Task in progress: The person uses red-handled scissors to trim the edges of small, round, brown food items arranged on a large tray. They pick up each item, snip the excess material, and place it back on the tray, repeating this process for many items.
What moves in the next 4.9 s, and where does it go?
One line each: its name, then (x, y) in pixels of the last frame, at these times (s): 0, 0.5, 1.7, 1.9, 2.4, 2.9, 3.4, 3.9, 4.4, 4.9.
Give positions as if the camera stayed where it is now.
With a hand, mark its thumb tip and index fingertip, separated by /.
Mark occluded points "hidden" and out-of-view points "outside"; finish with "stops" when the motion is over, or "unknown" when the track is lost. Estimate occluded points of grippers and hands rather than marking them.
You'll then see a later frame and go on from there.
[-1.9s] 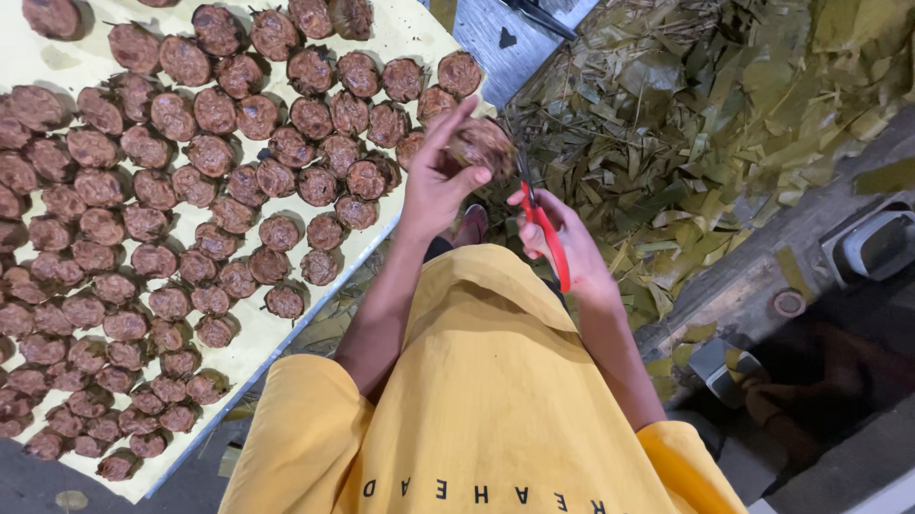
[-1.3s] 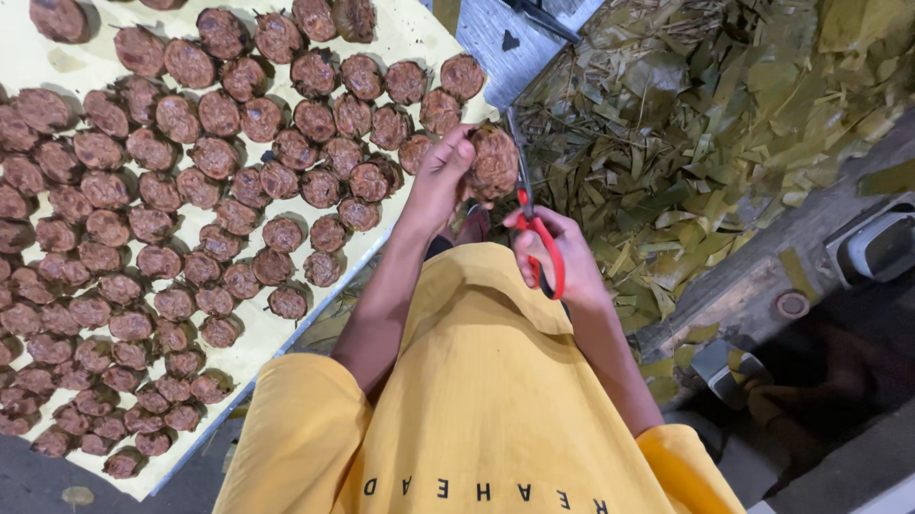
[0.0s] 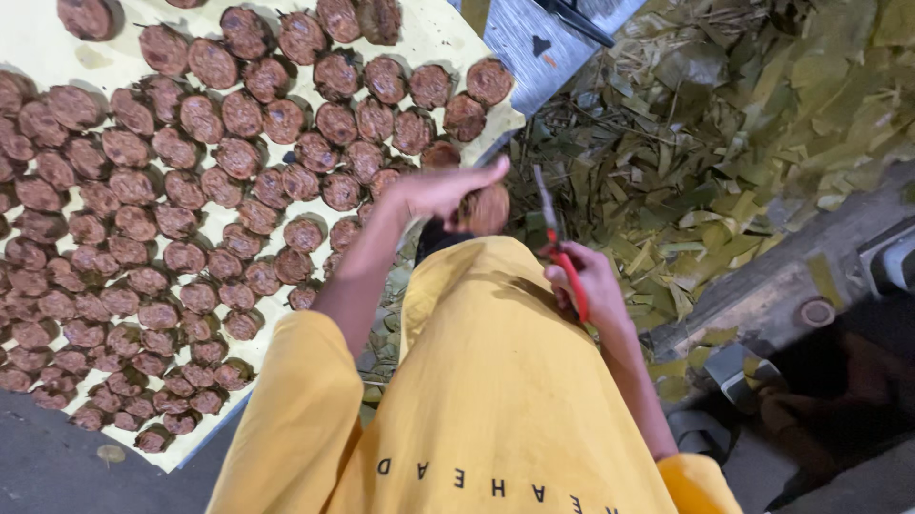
red-handled scissors: (555, 246) (611, 258) (615, 248) (623, 259) (625, 258) (578, 171) (572, 199) (563, 213) (616, 243) (609, 230)
round brown cake: (483, 208) (439, 16) stops
round brown cake: (379, 19) (390, 7) (494, 98) (396, 16) outside stops
round brown cake: hidden hidden hidden hidden outside (496, 42) (541, 147) (518, 168) hidden hidden
round brown cake: (339, 16) (339, 16) (339, 16) (339, 16) (339, 16) (339, 16) (339, 16) (339, 16) (339, 16) outside
left hand: (496, 162)/(490, 185) (418, 28)/outside (483, 91)/(476, 70) (400, 13)/outside outside (489, 48)/(497, 27) (545, 149)/(556, 136) (522, 170)/(517, 168) (354, 25)/outside (375, 43)/outside
right hand: (546, 272)/(544, 255) (597, 268)/(593, 258) (602, 235)/(601, 221) (614, 254)/(606, 245) (611, 259)/(608, 250) (544, 200)/(587, 163) (542, 216)/(563, 194) (547, 237)/(548, 222) (605, 245)/(601, 236) (590, 236)/(595, 224)

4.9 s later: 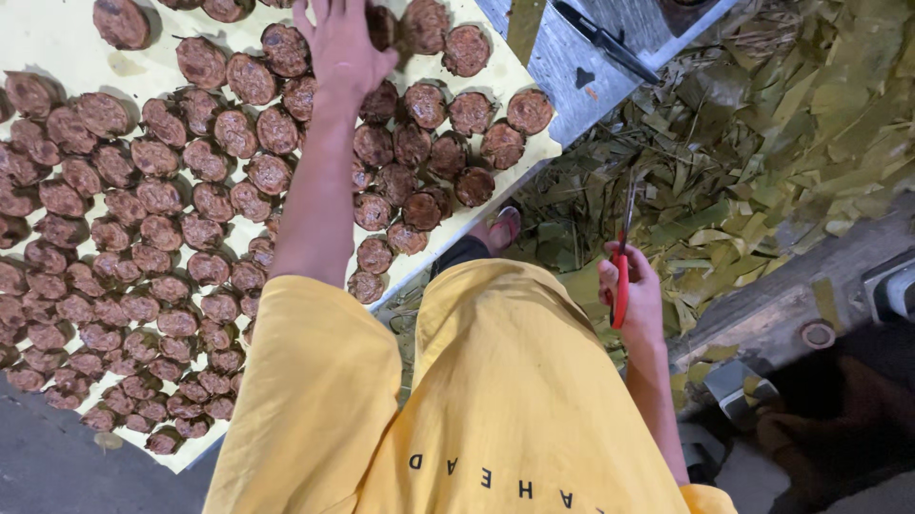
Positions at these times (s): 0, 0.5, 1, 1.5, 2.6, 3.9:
red-handled scissors: (622, 257) (605, 252) (576, 254) (566, 273) (617, 271) (551, 257)
round brown cake: (379, 27) (403, 137) (551, 229) (545, 249) hidden hidden
round brown cake: (425, 104) (425, 104) (425, 104) (425, 104) (427, 110) (549, 189)
left hand: (391, 60)/outside (381, 100)/(399, 93) (539, 238)/(535, 166) (529, 266)/(535, 224) (431, 121)/(418, 75) (534, 196)/(519, 167)
right hand: (602, 263)/(607, 250) (584, 267)/(592, 246) (552, 277)/(573, 243) (551, 296)/(552, 270) (604, 272)/(603, 263) (544, 276)/(533, 259)

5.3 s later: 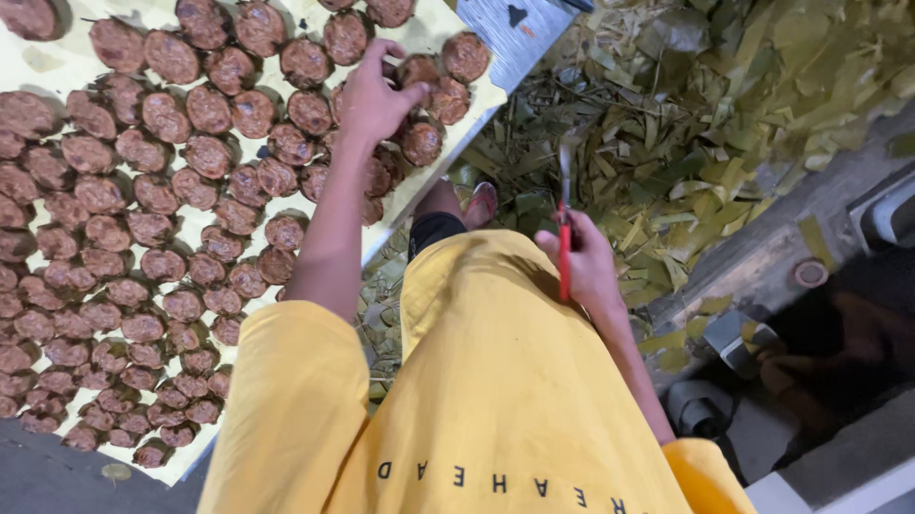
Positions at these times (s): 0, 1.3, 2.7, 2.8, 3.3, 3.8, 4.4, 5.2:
red-handled scissors: (565, 223) (551, 217) (543, 199) (552, 209) (587, 230) (585, 226) (580, 222) (532, 220)
round brown cake: (417, 74) (506, 153) (381, 39) (381, 39) hidden hidden hidden hidden
round brown cake: (449, 100) (449, 100) (508, 146) (494, 125) (423, 68) (423, 68) (423, 68) hidden
round brown cake: hidden hidden hidden hidden (380, 158) (380, 158) (375, 150) (491, 172)
left hand: (430, 94)/(407, 61) (497, 156)/(491, 121) (519, 174)/(497, 119) (498, 154)/(474, 96) (374, 69)/(366, 49) (388, 107)/(366, 68) (384, 172)/(354, 153) (502, 168)/(474, 164)
right hand: (537, 233)/(552, 216) (532, 231)/(535, 225) (527, 215)/(529, 214) (534, 219)/(535, 220) (574, 232)/(571, 233) (568, 228)/(570, 229) (560, 230)/(563, 224) (520, 237)/(520, 238)

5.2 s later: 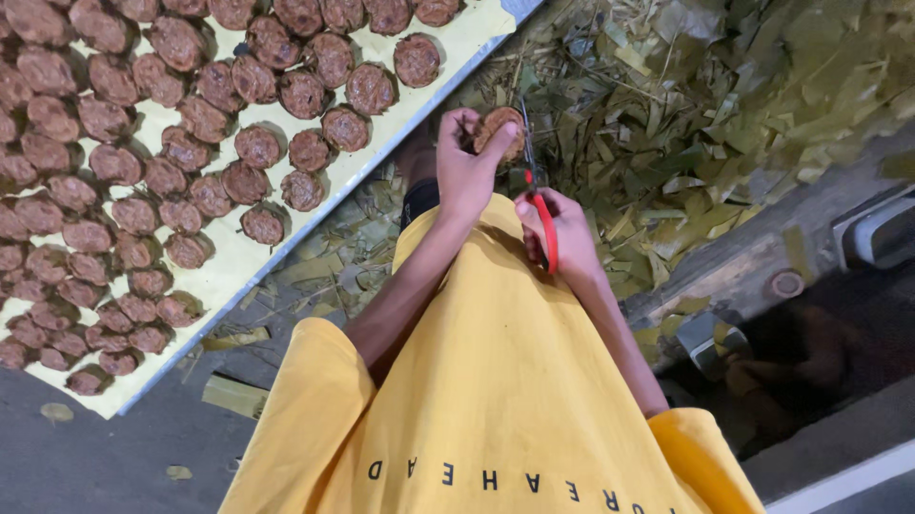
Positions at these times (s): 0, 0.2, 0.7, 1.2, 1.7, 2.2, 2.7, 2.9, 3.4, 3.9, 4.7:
red-handled scissors: (533, 190) (535, 199) (583, 189) (573, 200) (500, 205) (545, 222) (488, 206) (488, 194) (521, 186) (559, 196) (575, 198)
round brown cake: (499, 133) (498, 145) (272, 237) (294, 189) stops
round brown cake: (263, 224) (263, 224) (263, 224) (335, 153) (361, 132) (341, 134) (321, 136) stops
round brown cake: (259, 146) (259, 146) (259, 146) (259, 146) (259, 146) (305, 58) (368, 83) (453, 65) (503, 78) (380, 84) (243, 65)
left hand: (511, 130)/(482, 123) (508, 150)/(482, 133) (280, 222)/(277, 221) (375, 174)/(315, 153) (379, 155)/(346, 117) (344, 81)/(308, 63) (388, 122)/(367, 77) (457, 130)/(431, 61) (480, 106)/(473, 64) (385, 93)/(375, 84) (262, 72)/(224, 62)
right hand: (519, 206)/(518, 208) (522, 211)/(518, 206) (576, 190)/(567, 192) (566, 202)/(558, 202) (481, 218)/(492, 199) (530, 224)/(533, 217) (469, 223)/(478, 198) (470, 207)/(471, 187) (507, 195)/(506, 184) (549, 197)/(542, 186) (564, 200)/(563, 196)

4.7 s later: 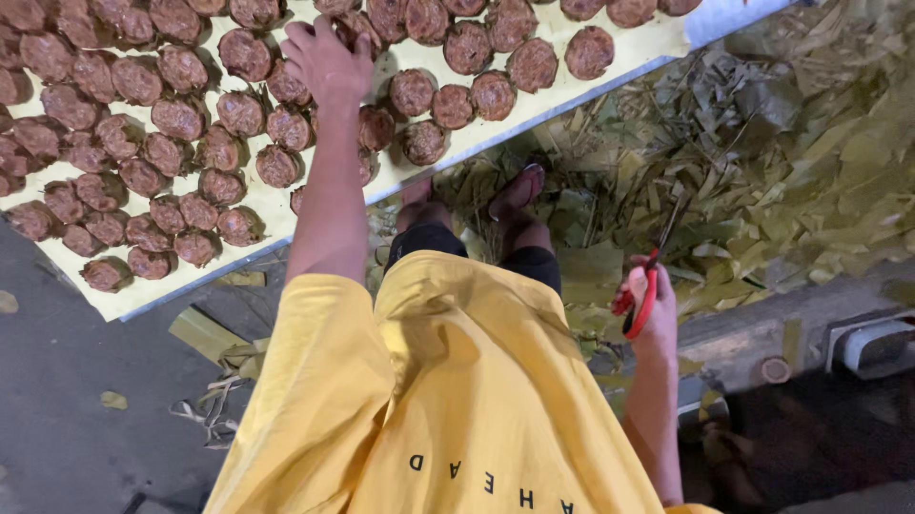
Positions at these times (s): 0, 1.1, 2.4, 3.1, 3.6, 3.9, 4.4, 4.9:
red-handled scissors: (649, 268) (618, 246) (628, 265) (589, 231) (613, 249) (615, 252) (583, 255) (581, 257)
round brown cake: (355, 34) (407, 39) (407, 39) (407, 39) (407, 39) (407, 39) (407, 39) hidden
round brown cake: hidden (611, 206) outside (493, 48) stops
round brown cake: hidden hidden hidden (687, 206) (707, 211) (685, 225) (607, 253) (467, 96)
left hand: (365, 40)/(327, 17) (601, 219)/(610, 173) outside (615, 181)/(589, 134) (621, 184)/(610, 142) (608, 183)/(607, 148) (556, 211)/(549, 199) (428, 84)/(411, 63)
right hand: (639, 268)/(635, 260) (580, 266)/(619, 240) (611, 261)/(615, 251) (568, 232)/(576, 221) (597, 245)/(590, 239) (592, 251)/(598, 238) (557, 269)/(574, 253) (556, 268)/(571, 247)

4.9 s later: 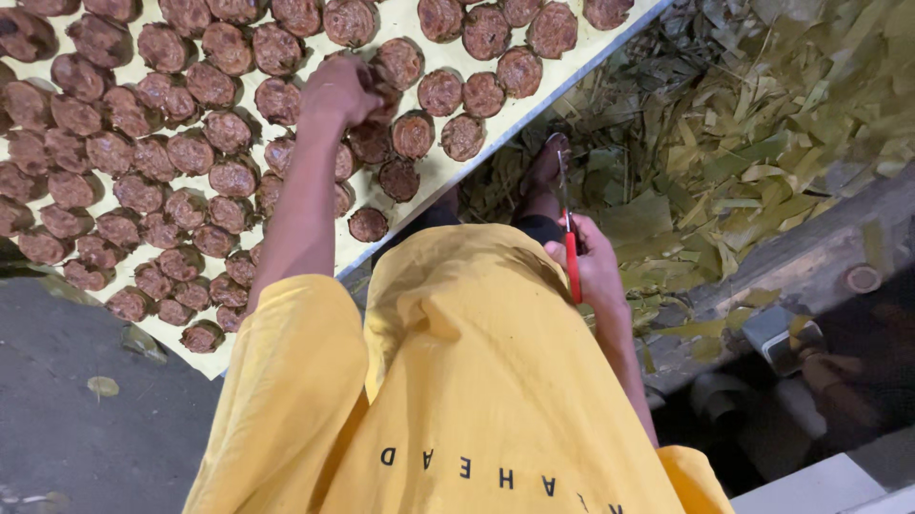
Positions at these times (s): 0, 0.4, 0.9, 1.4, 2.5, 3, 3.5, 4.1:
red-handled scissors: (569, 231) (575, 231) (572, 229) (562, 190) (583, 210) (606, 222) (576, 188) (570, 231)
round brown cake: (377, 100) (403, 80) stops
round brown cake: (350, 20) (349, 14) (369, 17) (560, 136) (462, 87) (414, 45) (366, 2) (366, 2)
round brown cake: hidden hidden hidden outside outside outside (525, 110) (544, 190)
left hand: (383, 104)/(366, 90) (367, 30)/outside (380, 31)/(350, 3) (562, 143)/(548, 96) (467, 95)/(460, 77) outside (517, 108)/(516, 84) (544, 188)/(541, 171)
right hand: (545, 248)/(558, 225) (551, 245)/(566, 224) (544, 223)/(569, 199) (538, 195)/(547, 186) (560, 223)/(570, 211) (586, 224)/(595, 216) (546, 212)/(586, 179) (544, 245)/(560, 229)

